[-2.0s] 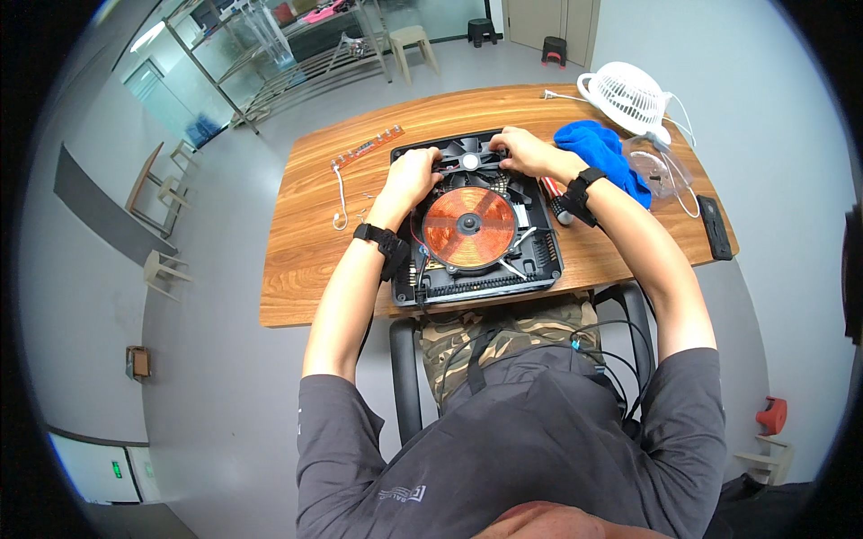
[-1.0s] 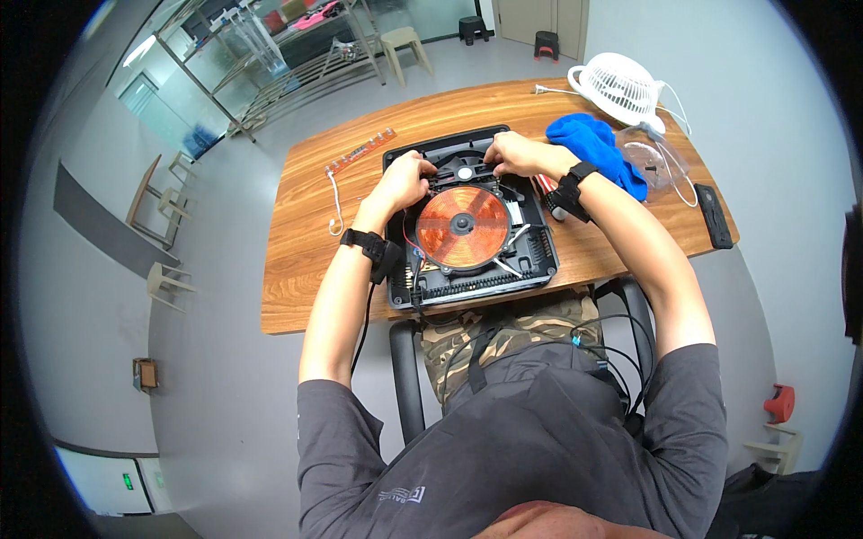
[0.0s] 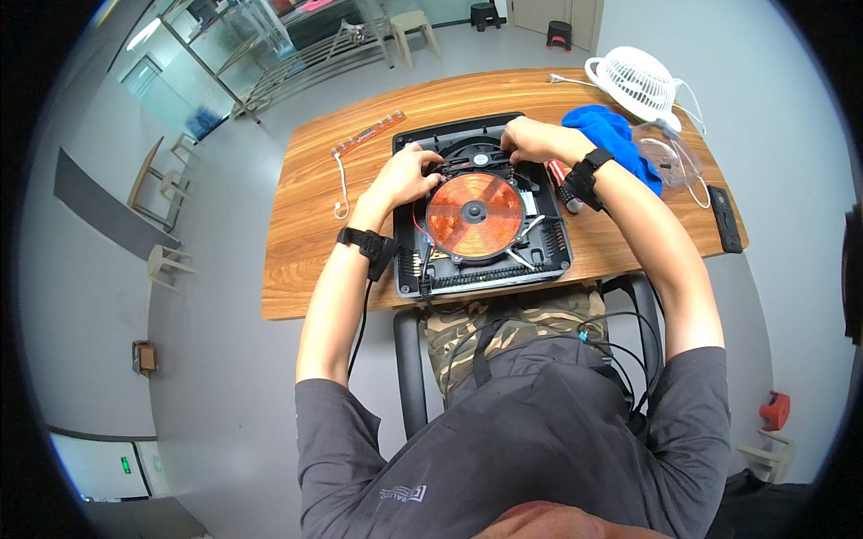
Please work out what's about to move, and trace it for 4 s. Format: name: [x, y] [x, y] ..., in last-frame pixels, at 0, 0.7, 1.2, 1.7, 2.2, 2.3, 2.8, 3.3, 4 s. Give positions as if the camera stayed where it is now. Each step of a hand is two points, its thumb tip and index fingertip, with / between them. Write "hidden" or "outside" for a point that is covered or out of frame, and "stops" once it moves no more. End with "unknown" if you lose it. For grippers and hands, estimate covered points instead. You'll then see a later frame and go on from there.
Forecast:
left hand: [438, 178]/[439, 160] [434, 179]/[438, 168] [426, 185]/[435, 157] [419, 184]/[423, 170] [413, 182]/[417, 173] [413, 184]/[415, 175] [412, 190]/[415, 169] [412, 210]/[410, 190] [413, 207]/[412, 193]

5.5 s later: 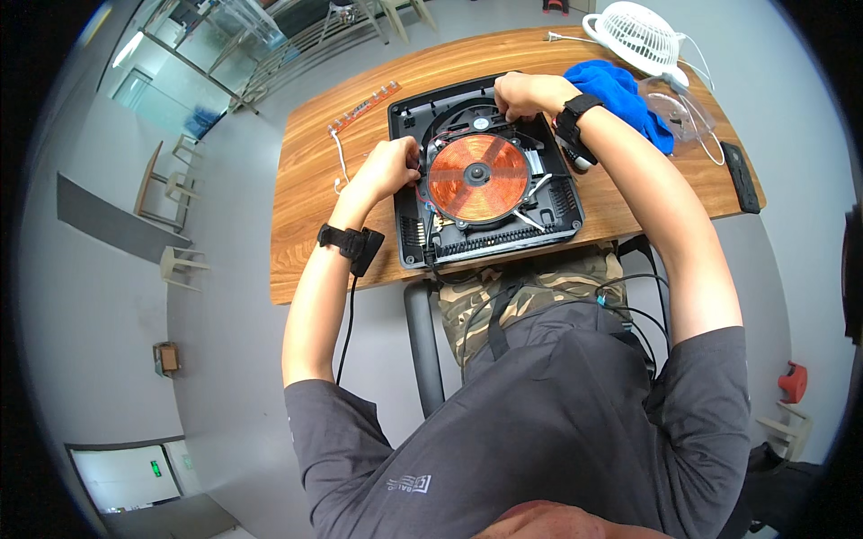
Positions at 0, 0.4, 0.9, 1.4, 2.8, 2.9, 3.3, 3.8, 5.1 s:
left hand: [415, 174]/[415, 160] [414, 180]/[415, 169] [420, 201]/[424, 186] [423, 211]/[425, 198] [416, 199]/[418, 199] [415, 200]/[418, 200] [420, 201]/[421, 200] stops

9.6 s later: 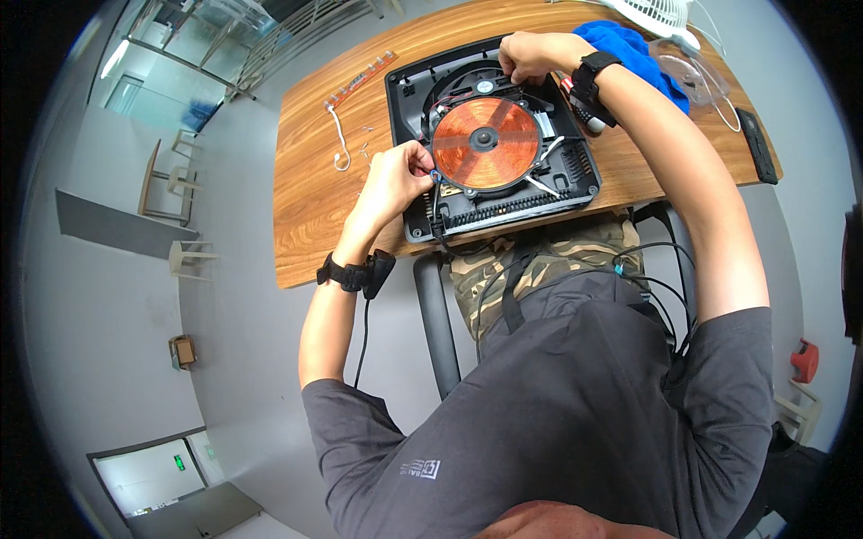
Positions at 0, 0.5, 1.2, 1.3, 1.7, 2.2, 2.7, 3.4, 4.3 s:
left hand: [430, 179]/[426, 169] [430, 177]/[425, 169] [420, 178]/[418, 169] [421, 178]/[418, 169] [422, 180]/[423, 162] [425, 184]/[430, 152] [430, 185]/[436, 154] [335, 122]/[332, 112] [341, 108]/[335, 103]

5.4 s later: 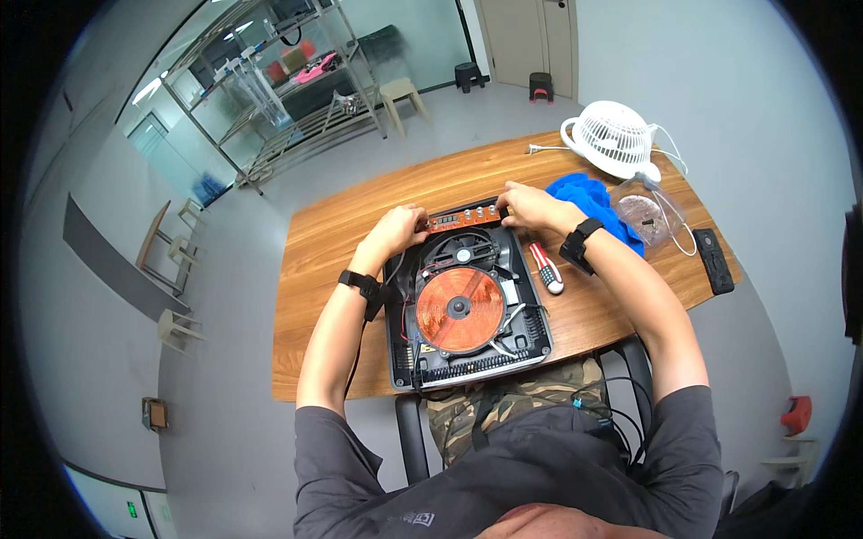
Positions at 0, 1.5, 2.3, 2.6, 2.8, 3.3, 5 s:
orange control circuit board with white cable: [462, 217] [438, 227] [396, 251] [438, 242] [438, 242] [438, 242] [384, 263]
left hand: [424, 235]/[423, 222] [399, 248]/[401, 232] [393, 293]/[394, 280] [395, 304]/[394, 293] [402, 309]/[400, 302] [404, 311]/[400, 308] [412, 323]/[414, 317]

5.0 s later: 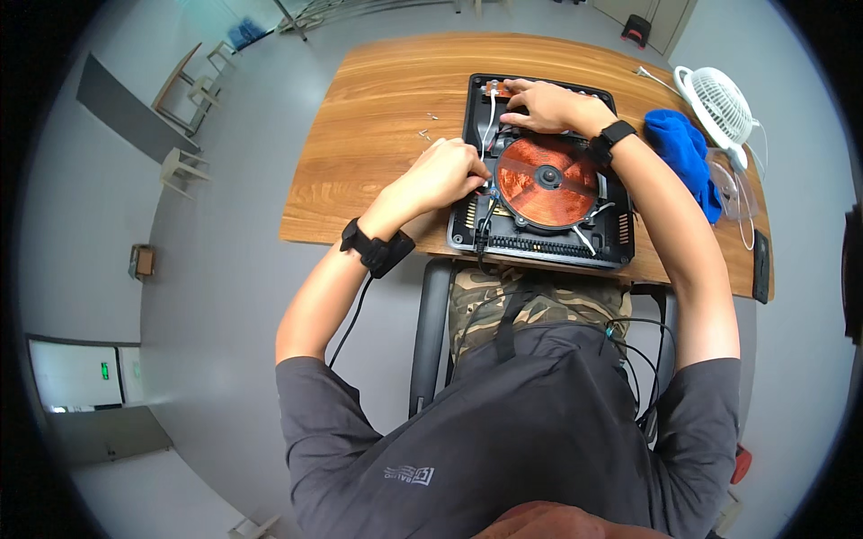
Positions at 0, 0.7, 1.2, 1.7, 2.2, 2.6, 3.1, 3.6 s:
orange control circuit board with white cable: [504, 89] [484, 94] [483, 96] [486, 95] [487, 94] stops
left hand: [480, 179]/[483, 173] [490, 171]/[488, 157] [490, 171]/[492, 138] [492, 170]/[497, 135] [492, 165]/[499, 131] [495, 164]/[507, 127] [491, 170]/[497, 135] [490, 174]/[498, 131]

